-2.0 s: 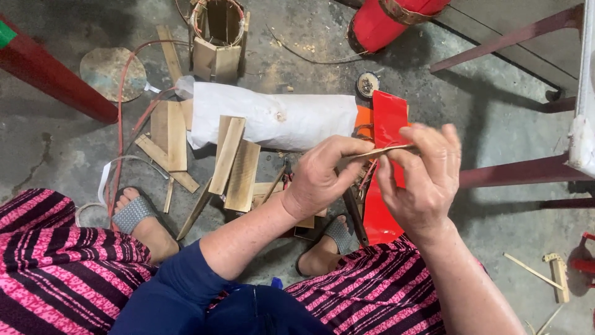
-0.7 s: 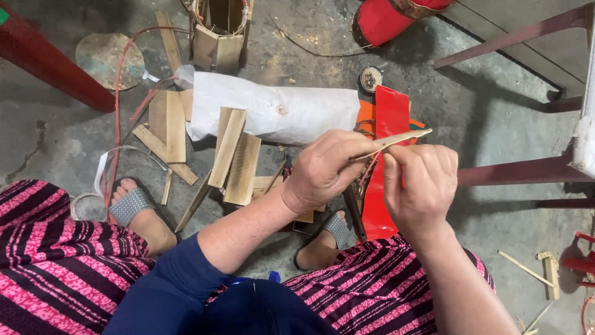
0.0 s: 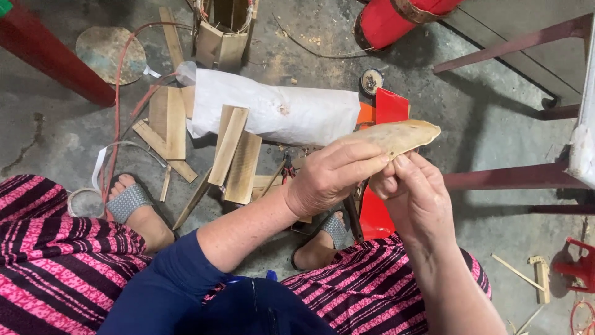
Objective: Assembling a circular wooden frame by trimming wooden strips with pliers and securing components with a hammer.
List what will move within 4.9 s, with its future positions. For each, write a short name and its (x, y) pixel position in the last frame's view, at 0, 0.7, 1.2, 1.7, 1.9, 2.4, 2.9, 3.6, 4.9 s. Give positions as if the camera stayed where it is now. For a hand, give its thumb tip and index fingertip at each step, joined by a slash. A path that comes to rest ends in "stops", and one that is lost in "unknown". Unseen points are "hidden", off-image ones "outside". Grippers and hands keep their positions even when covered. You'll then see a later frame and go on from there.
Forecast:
round tan hide disc: (390, 137) (380, 137) (376, 133) (369, 133) (364, 131) (361, 139) (322, 108) (266, 65) (341, 34)
red and black pliers: (288, 167) (288, 167) (288, 167) (288, 167) (288, 167) (288, 167) (288, 167) (286, 171) (216, 150)
left hand: (377, 171)/(390, 162) (377, 159)/(385, 149) (372, 159)/(383, 148) (361, 155)/(371, 143) (359, 154)/(369, 144) (347, 155)/(359, 147) unknown
right hand: (399, 158)/(386, 174) (390, 154)/(389, 163) (385, 154)/(371, 173) (377, 152)/(380, 152) (374, 148)/(363, 160) (365, 146)/(353, 156) (313, 172)/(318, 171) (300, 171)/(304, 176) (347, 180)/(353, 194)

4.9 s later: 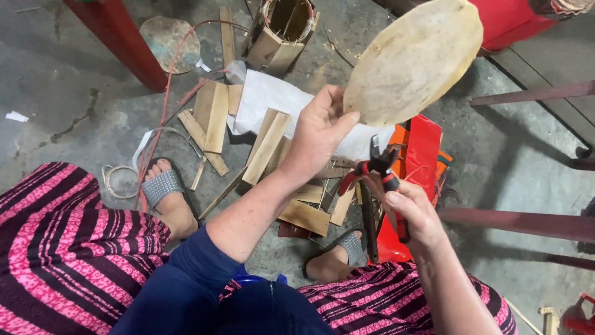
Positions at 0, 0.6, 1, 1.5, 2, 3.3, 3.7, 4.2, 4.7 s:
round tan hide disc: (415, 61) (441, 87) (449, 128) (435, 114) (398, 93) (379, 81) (401, 120) (405, 153) (386, 114)
red and black pliers: (379, 172) (384, 143) (393, 152) (388, 133) (391, 138) (402, 136) (404, 146) (406, 159) (408, 153)
left hand: (358, 114)/(357, 97) (365, 127)/(373, 116) (373, 131)/(384, 126) (369, 131)/(378, 126) (369, 129)/(370, 122) (347, 112)/(355, 97) (368, 135)/(383, 117) (379, 160)/(389, 130) (363, 139)/(370, 126)
right hand: (390, 200)/(391, 214) (385, 182)/(385, 203) (394, 186)/(394, 203) (378, 184)/(379, 179) (379, 185)/(389, 147) (388, 188)/(378, 160) (387, 201)/(369, 163) (391, 200)/(371, 171) (380, 197)/(365, 179)

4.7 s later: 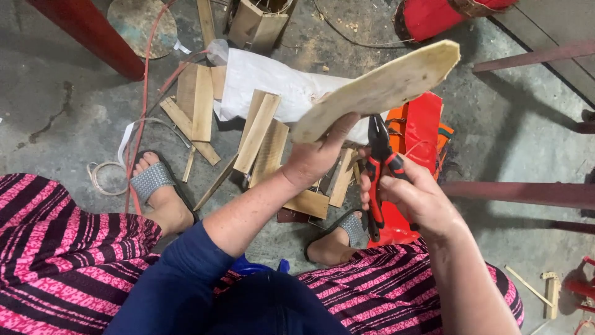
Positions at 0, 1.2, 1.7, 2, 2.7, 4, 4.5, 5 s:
round tan hide disc: (377, 91) (393, 112) (386, 114) (390, 113) (382, 100) (295, 26) (283, 47) (270, 16)
red and black pliers: (382, 160) (379, 155) (372, 167) (372, 159) (365, 161) (415, 90) (377, 130) (355, 160)
left hand: (352, 120)/(360, 105) (369, 142)/(365, 98) (364, 145)/(356, 97) (365, 145)/(356, 97) (354, 123)/(345, 85) (291, 65)/(281, 63) (290, 84)/(276, 77) (250, 45)/(245, 34)
right hand: (374, 182)/(358, 164) (392, 166)/(394, 129) (358, 184)/(353, 165) (378, 173)/(380, 141) (364, 179)/(363, 150) (409, 93)/(409, 95) (366, 138)/(376, 130) (345, 168)/(365, 158)

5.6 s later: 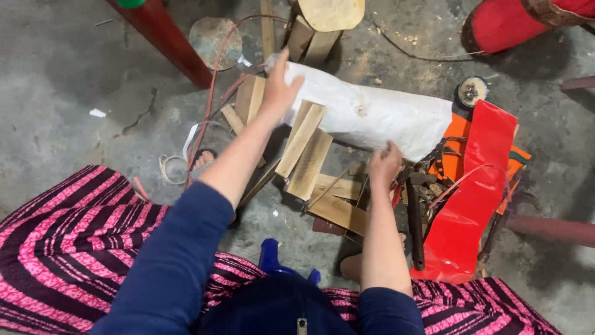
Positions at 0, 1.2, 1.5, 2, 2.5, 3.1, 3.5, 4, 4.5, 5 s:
ring frame with wooden slats: (309, 169) (376, 107) (408, 119) (379, 109) (343, 115) (341, 108) (326, 90) (336, 89) (365, 122) (371, 125)
left hand: (303, 74)/(286, 50) (355, 122)/(348, 82) (380, 146)/(382, 132) (377, 152)/(385, 115) (349, 134)/(366, 108) (393, 94)/(378, 88) (381, 86)/(383, 75) (395, 102)/(365, 74) (453, 217)/(460, 195) (376, 236)/(404, 204)
right hand: (379, 149)/(388, 142) (410, 100)/(396, 93) (457, 112)/(443, 99) (435, 107)/(436, 104) (343, 155)/(385, 84) (373, 125)/(385, 90) (348, 133)/(380, 101) (357, 130)/(391, 87) (395, 137)/(423, 95) (408, 142)/(433, 94)

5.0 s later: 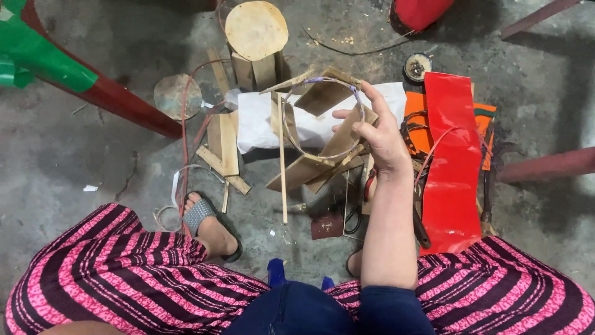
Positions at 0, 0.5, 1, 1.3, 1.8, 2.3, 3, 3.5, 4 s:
red and black pliers: (369, 186) (369, 186) (369, 186) (369, 186) (374, 181) (376, 179) (324, 130) (252, 166) (258, 166)
ring frame with wooden slats: (319, 126) (300, 152) (280, 174) (266, 170) (211, 133) (213, 123) (228, 143) (229, 154) (236, 156)
left hand: (279, 214)/(308, 182) (270, 153)/(279, 96) (256, 152)/(272, 126) (245, 159)/(258, 141) (182, 125)/(196, 100) (179, 119)/(190, 104) (198, 132)/(220, 108) (210, 136)/(234, 134) (222, 145)/(246, 126)
right hand: (355, 130)/(362, 82) (332, 144)/(325, 100) (309, 150)/(308, 100) (297, 139)/(303, 103) (361, 149)/(364, 142) (363, 184)/(382, 180) (323, 152)/(316, 122) (263, 182)/(249, 164) (268, 183)/(255, 164)

